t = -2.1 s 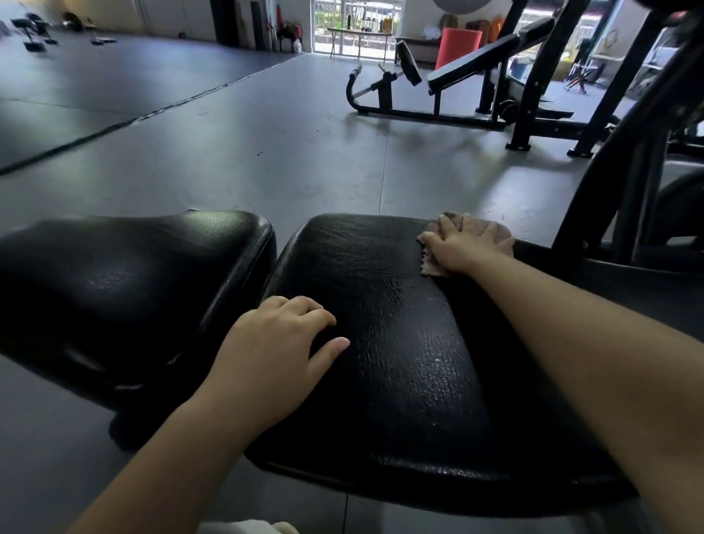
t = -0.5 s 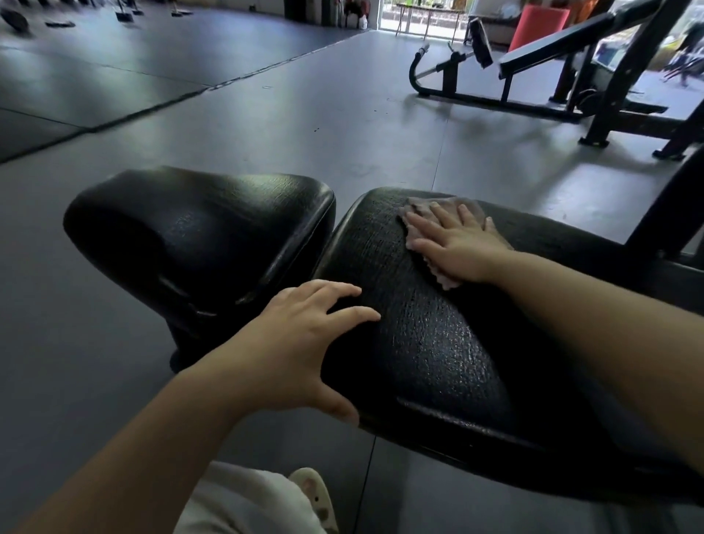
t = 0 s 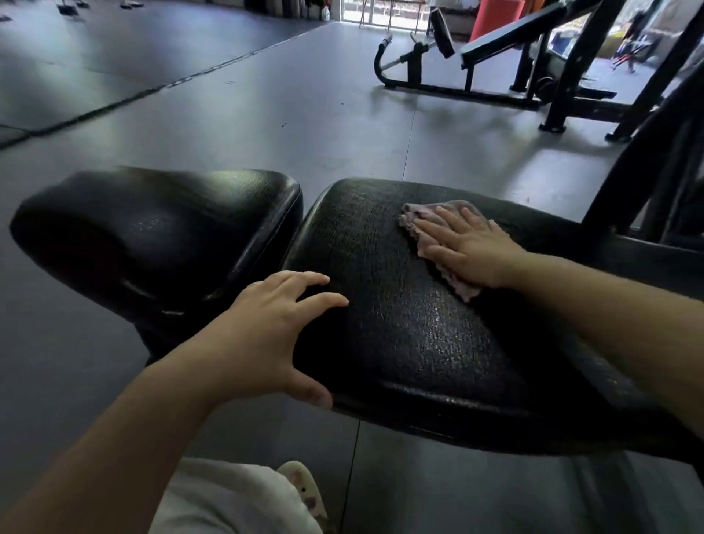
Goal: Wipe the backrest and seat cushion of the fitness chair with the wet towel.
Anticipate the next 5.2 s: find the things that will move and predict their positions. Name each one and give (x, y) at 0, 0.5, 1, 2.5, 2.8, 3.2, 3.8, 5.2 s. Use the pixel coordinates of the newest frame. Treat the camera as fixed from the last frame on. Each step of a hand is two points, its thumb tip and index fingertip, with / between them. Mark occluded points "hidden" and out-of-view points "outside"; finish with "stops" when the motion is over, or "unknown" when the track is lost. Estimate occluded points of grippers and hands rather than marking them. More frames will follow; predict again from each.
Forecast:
small pink towel: (449, 244) (481, 275) (509, 338) (594, 296) (591, 246) (524, 287) (501, 257) (476, 320)
left hand: (331, 409)/(353, 295) (350, 420)/(366, 302) (420, 432)/(440, 317) (461, 431)/(496, 323) (463, 432)/(498, 320) (464, 431)/(498, 315) (463, 430)/(496, 317) (424, 289)/(437, 267)
right hand: (420, 245)/(410, 213) (452, 279)/(441, 242) (472, 332)/(458, 282) (558, 291)/(557, 251) (542, 228)/(557, 209) (496, 299)/(482, 257) (458, 263)/(451, 229) (489, 279)/(475, 261)

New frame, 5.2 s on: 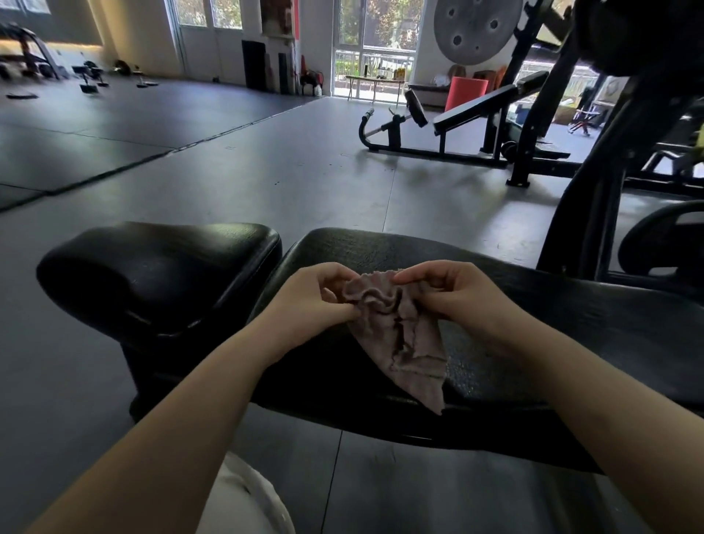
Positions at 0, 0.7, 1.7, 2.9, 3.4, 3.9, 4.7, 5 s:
small pink towel: (398, 330) (443, 263) (482, 226) (403, 320) (395, 311) (393, 306) (453, 297) (407, 299)
left hand: (360, 308)/(368, 291) (439, 196)/(436, 205) (459, 165)/(454, 138) (362, 296)/(362, 296) (380, 311)/(367, 283) (366, 334)/(379, 332) (410, 268)/(446, 253) (402, 229)/(411, 219)
right hand: (410, 300)/(393, 285) (484, 263)/(488, 250) (537, 122)/(533, 124) (473, 265)/(478, 272) (426, 298)/(450, 306) (456, 316)/(461, 305) (458, 246)/(481, 255) (417, 251)/(435, 242)

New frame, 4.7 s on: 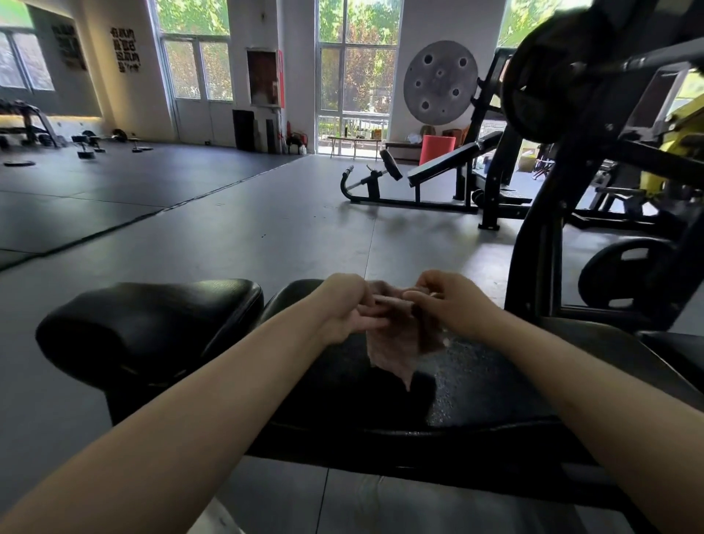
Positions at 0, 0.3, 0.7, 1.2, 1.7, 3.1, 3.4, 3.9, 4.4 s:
small pink towel: (398, 336) (359, 340) (337, 377) (273, 364) (307, 345) (469, 402) (491, 394) (426, 301) (568, 371)
left hand: (362, 314)/(390, 300) (350, 284)/(357, 275) (339, 372)/(344, 339) (305, 364)/(294, 335) (335, 351)/(320, 322) (492, 438)/(494, 388) (531, 429)/(523, 379) (455, 308)/(438, 288) (603, 393)/(607, 364)
right hand: (401, 294)/(418, 301) (366, 300)/(379, 293) (404, 379)/(400, 376) (420, 395)/(411, 393) (487, 387)/(484, 377) (537, 423)/(520, 407) (603, 432)/(585, 403) (628, 463)/(615, 418) (649, 468)/(618, 417)

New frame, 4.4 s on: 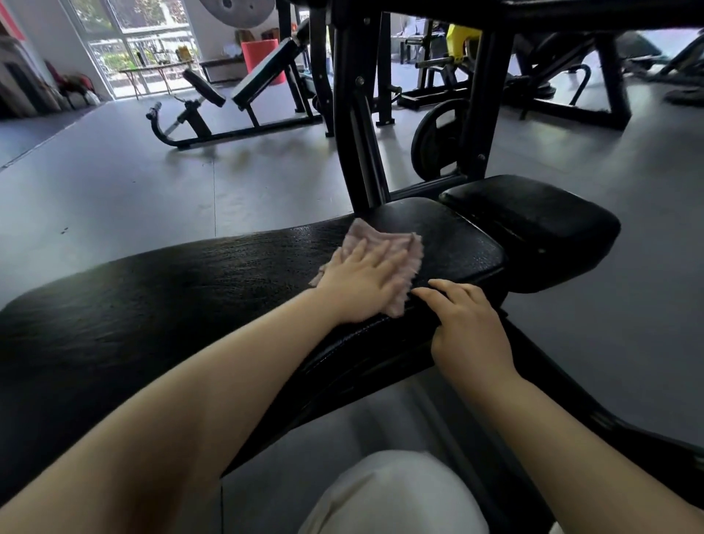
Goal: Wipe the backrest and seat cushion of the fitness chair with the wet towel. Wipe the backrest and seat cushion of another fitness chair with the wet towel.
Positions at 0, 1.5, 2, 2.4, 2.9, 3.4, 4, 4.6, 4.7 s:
small pink towel: (374, 264) (470, 247) (561, 362) hidden hidden hidden hidden hidden hidden
left hand: (405, 274)/(406, 242) (506, 275)/(506, 235) (539, 424)/(578, 361) unknown
right hand: (449, 330)/(422, 292) (488, 321)/(503, 268) (591, 355)/(554, 361) unknown

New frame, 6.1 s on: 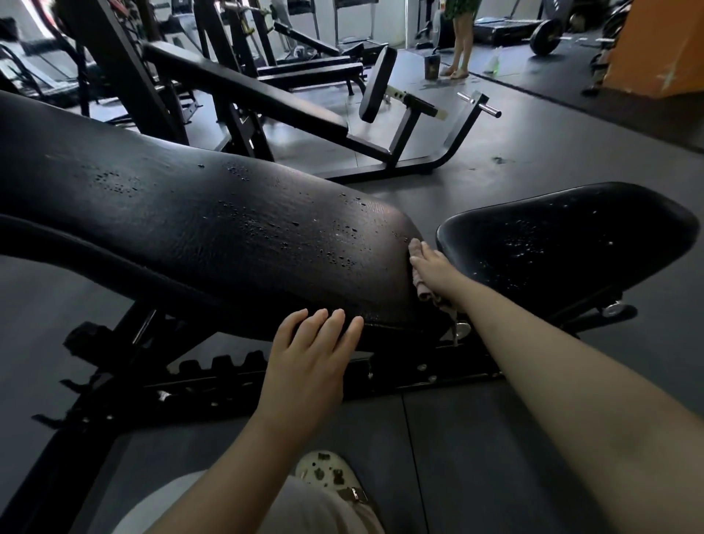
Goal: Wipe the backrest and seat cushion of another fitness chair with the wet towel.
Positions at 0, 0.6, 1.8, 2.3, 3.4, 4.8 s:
small pink towel: (427, 280) (415, 325) (111, 243) outside outside outside
left hand: (329, 346)/(349, 313) (305, 364)/(332, 318) outside outside outside outside
right hand: (412, 255)/(423, 245) (376, 314)/(405, 301) (78, 271)/(72, 221) outside outside outside

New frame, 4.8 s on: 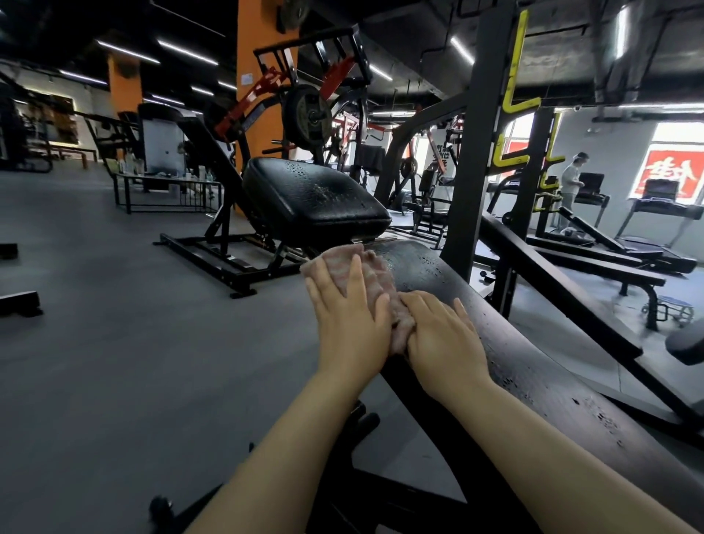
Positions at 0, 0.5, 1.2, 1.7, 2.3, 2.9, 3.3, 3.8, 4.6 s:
small pink towel: (359, 292) (356, 286) (475, 451) (482, 458) outside outside outside outside outside
left hand: (381, 288)/(351, 251) (365, 281)/(321, 248) (510, 464)/(434, 411) (513, 459)/(421, 398) outside/(511, 527) outside/(501, 502) outside/(505, 517) outside (484, 520)/outside
right hand: (406, 317)/(391, 296) (422, 325)/(409, 303) (538, 465)/(499, 434) (542, 464)/(500, 424) outside outside/(513, 507) outside outside/(507, 514) outside

